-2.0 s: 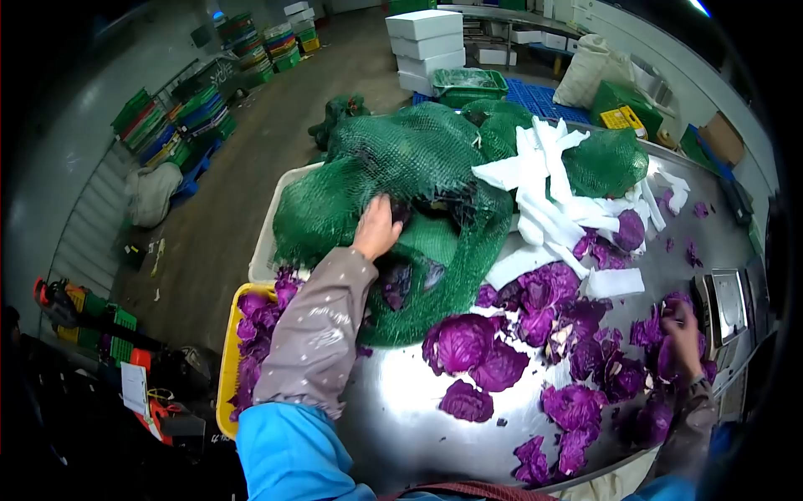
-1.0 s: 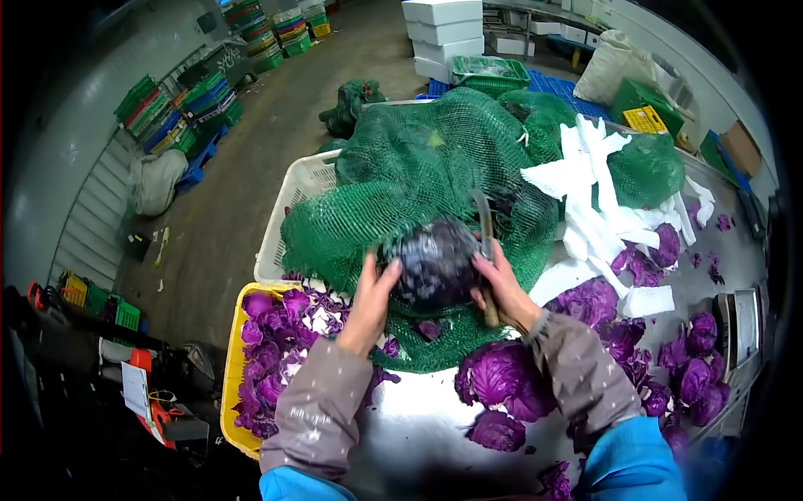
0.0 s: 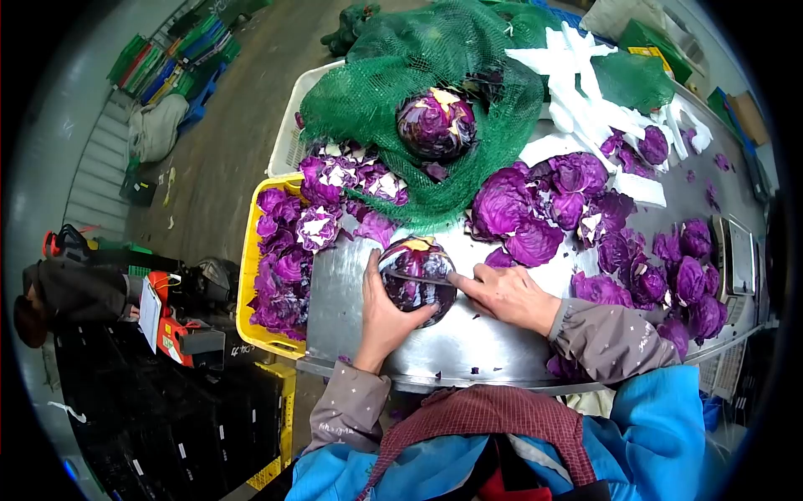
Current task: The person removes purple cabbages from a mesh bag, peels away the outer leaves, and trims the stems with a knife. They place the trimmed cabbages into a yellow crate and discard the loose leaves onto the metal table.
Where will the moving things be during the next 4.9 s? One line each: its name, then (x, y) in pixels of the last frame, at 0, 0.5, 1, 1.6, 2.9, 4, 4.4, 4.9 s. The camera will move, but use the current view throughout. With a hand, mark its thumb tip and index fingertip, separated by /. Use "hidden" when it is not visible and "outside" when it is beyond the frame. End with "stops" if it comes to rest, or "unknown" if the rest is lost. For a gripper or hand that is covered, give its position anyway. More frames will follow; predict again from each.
purple cabbage with dark outer leaves: (417, 279) (426, 266) (424, 297) (418, 289) (399, 302) (404, 299) (409, 300) (417, 289)
knife: (445, 283) (459, 244) (480, 236) (433, 251) (476, 267) (452, 229) (489, 273) (417, 258)
left hand: (432, 306)/(370, 251) (443, 283)/(391, 234) (438, 338)/(396, 285) (432, 312)/(383, 281) (410, 317)/(355, 283) (412, 331)/(371, 274) (421, 319)/(365, 284) (434, 302)/(391, 266)
right hand: (476, 294)/(453, 277) (479, 255)/(472, 249) (482, 246)/(491, 241) (450, 266)/(439, 244) (475, 297)/(488, 278) (454, 258)/(456, 228) (487, 294)/(498, 269) (434, 268)/(418, 249)

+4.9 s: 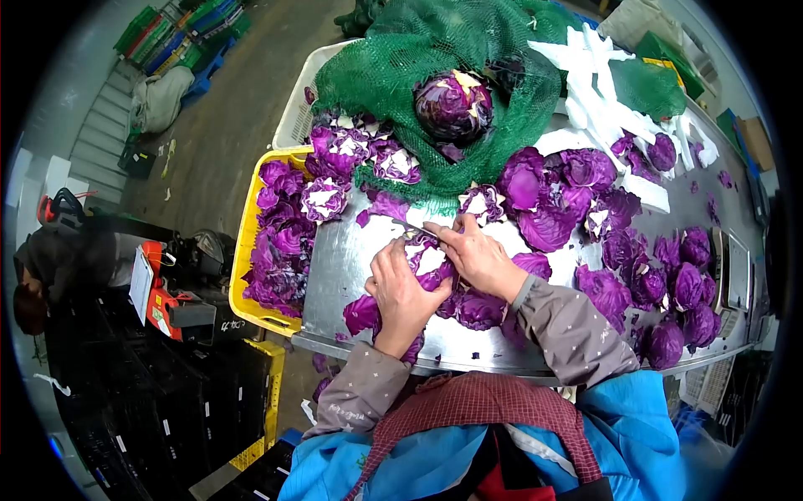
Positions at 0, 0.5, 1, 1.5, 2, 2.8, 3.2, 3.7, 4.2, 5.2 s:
purple cabbage with dark outer leaves: (427, 266) (426, 264) (432, 261) (429, 277) (425, 281) (416, 256) (419, 269) (431, 274) (436, 271) (396, 305)
knife: (429, 233) (411, 216) (426, 218) (455, 199) (501, 242) (440, 203) (500, 237) (478, 267) (463, 233) (417, 251)
left hand: (443, 281)/(402, 239) (440, 273)/(394, 238) (451, 277)/(407, 236) (458, 293)/(425, 251) (428, 304)/(390, 254) (402, 271)/(361, 232) (434, 289)/(384, 248) (450, 297)/(400, 255) (454, 300)/(407, 257) (407, 320)/(373, 278)
right hand: (446, 245)/(430, 224) (427, 225)/(418, 213) (440, 229)/(431, 215) (457, 204)/(456, 199) (497, 260)/(505, 235) (451, 218)/(451, 202) (493, 260)/(503, 238) (490, 276)/(495, 262) (456, 278)/(469, 222) (414, 265)/(418, 235)

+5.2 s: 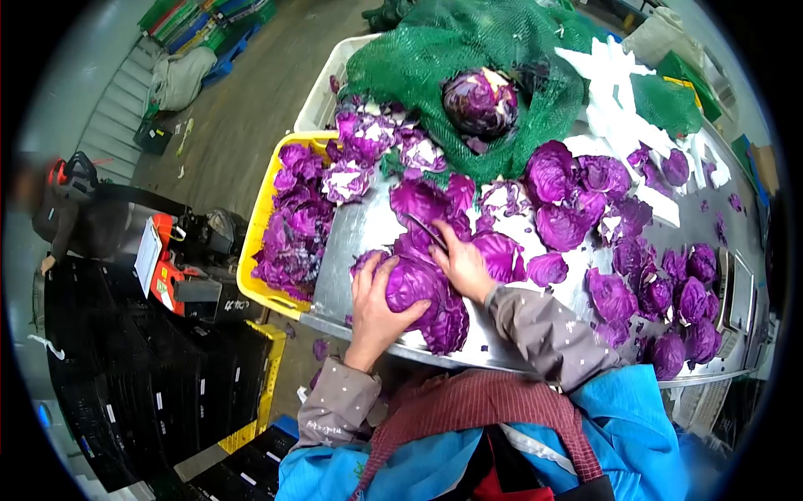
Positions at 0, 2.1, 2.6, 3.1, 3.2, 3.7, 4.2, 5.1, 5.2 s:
purple cabbage with dark outer leaves: (413, 288) (416, 306) (418, 317) (430, 314) (434, 316) (398, 303) (410, 287) (450, 262) (452, 258)
knife: (435, 238) (447, 344) (437, 271) (414, 315) (416, 314) (472, 230) (526, 193) (483, 236) (481, 239)
left hand: (422, 303)/(392, 259) (407, 292)/(441, 282) (375, 284)/(418, 269) (382, 288)/(417, 273) (387, 289)/(416, 273) (364, 279)/(380, 259) (356, 275)/(398, 252) (464, 280)/(435, 239) (467, 280)/(440, 239)
right hand: (432, 251)/(438, 222) (466, 299)/(448, 271) (449, 309)/(441, 252) (446, 321)/(420, 286) (445, 317)/(422, 289) (458, 280)/(460, 223) (502, 224)/(503, 202) (502, 268)/(490, 235) (500, 275)/(491, 242)

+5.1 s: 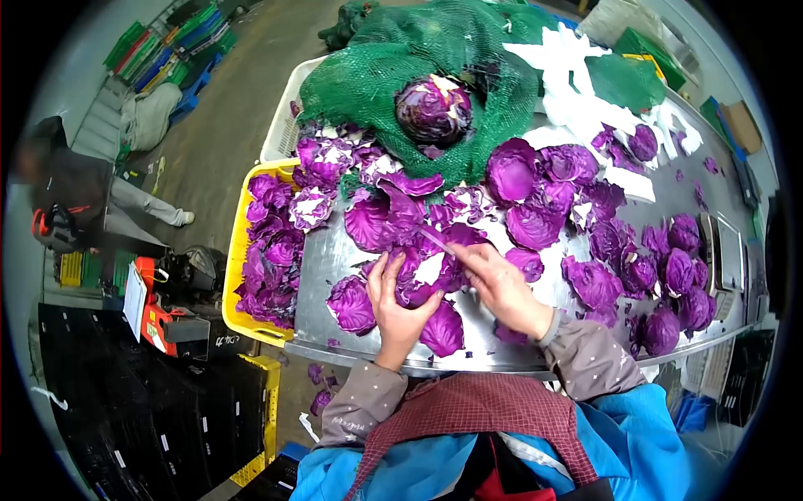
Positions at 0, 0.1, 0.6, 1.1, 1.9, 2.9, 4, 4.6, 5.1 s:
purple cabbage with dark outer leaves: (418, 276) (419, 272) (428, 257) (414, 287) (425, 281) (388, 306) (368, 307) (391, 317) (450, 297)
knife: (445, 247) (444, 250) (441, 216) (486, 215) (455, 204) (421, 279) (394, 292) (409, 325) (535, 284)
left hand: (435, 292)/(400, 256) (438, 291)/(404, 255) (449, 274)/(420, 236) (430, 312)/(387, 278) (444, 306)/(395, 262) (388, 320)/(353, 286) (338, 317)/(346, 289) (340, 312)/(375, 291) (418, 296)/(445, 274)
right hand: (470, 275)/(452, 244) (469, 282)/(454, 251) (462, 244)/(451, 214) (476, 236)/(481, 229) (462, 219)/(465, 202) (413, 307)/(429, 279) (406, 319)/(377, 267) (421, 305)/(416, 292) (537, 307)/(509, 264)

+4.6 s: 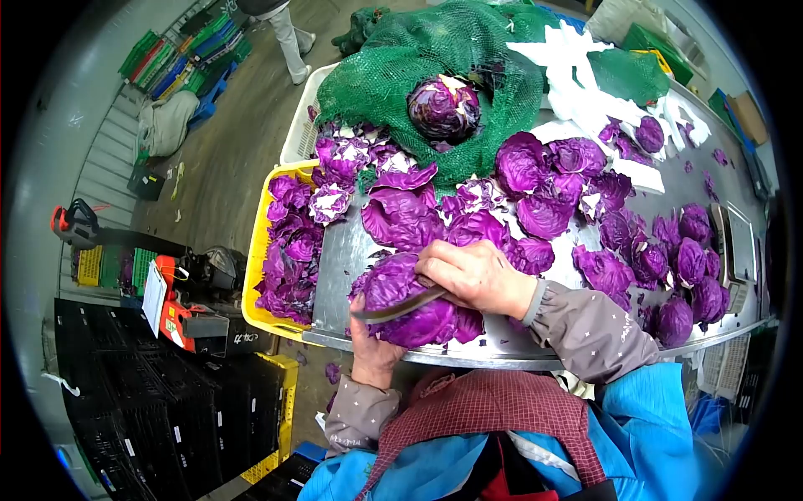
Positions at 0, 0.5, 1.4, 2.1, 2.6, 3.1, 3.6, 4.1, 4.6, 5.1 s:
purple cabbage with dark outer leaves: (405, 301) (472, 283) (700, 337) (693, 327) stops
purple cabbage with yellowish stem: (443, 109) (443, 109) (443, 109) (445, 111) (448, 131) (457, 269) (450, 233) (464, 223) (432, 253) (443, 249)
knife: (420, 301) (542, 264) hidden hidden (484, 121) (473, 212) (498, 242) (499, 214) (490, 217) (497, 238)
left hand: (356, 293)/(390, 275) (429, 273)/(455, 256) (401, 264)/(397, 235) (433, 80)/(431, 92) (450, 147)/(416, 111) (469, 306)/(414, 243) (456, 239)/(403, 204) (482, 224)/(431, 191) (426, 281)/(380, 237) (438, 245)/(385, 211)
right hand: (432, 282)/(427, 269) (542, 282)/(517, 247) (708, 351)/(700, 345) (630, 201)/(626, 192) (475, 127)/(473, 132) (465, 242)/(459, 214) (511, 271)/(503, 241) (514, 239)/(515, 234) (489, 231)/(501, 225) (512, 263)/(501, 237)

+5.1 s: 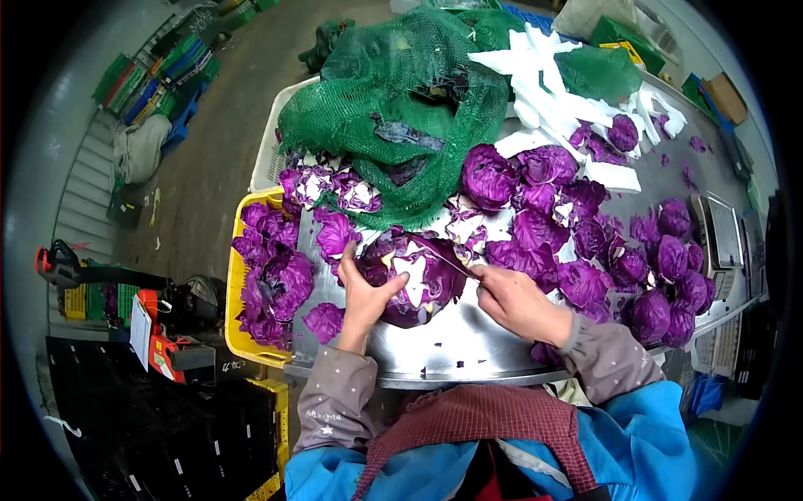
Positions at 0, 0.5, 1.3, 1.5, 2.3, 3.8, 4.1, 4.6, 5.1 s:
purple cabbage with yellowish stem: (412, 277) (405, 272) (399, 284) (409, 277) (387, 284) (407, 264) (404, 297) (417, 279) (377, 283)
knife: (462, 269) (394, 220) (465, 241) (420, 238) (435, 212) (390, 208) (430, 208) (453, 215) (459, 263)
left hand: (404, 277)/(350, 244) (401, 268)/(357, 238) (398, 293)/(349, 256) (413, 282)/(363, 242) (367, 292)/(337, 256) (422, 264)/(376, 241) (431, 306)/(385, 271) (437, 292)/(394, 256) (377, 283)/(330, 269)
right hand: (478, 293)/(465, 268) (408, 232)/(400, 217) (469, 251)/(479, 240) (440, 268)/(426, 237) (428, 237)/(435, 204) (396, 216)/(391, 206) (435, 231)/(433, 203) (444, 241)/(451, 219) (449, 291)/(456, 268)

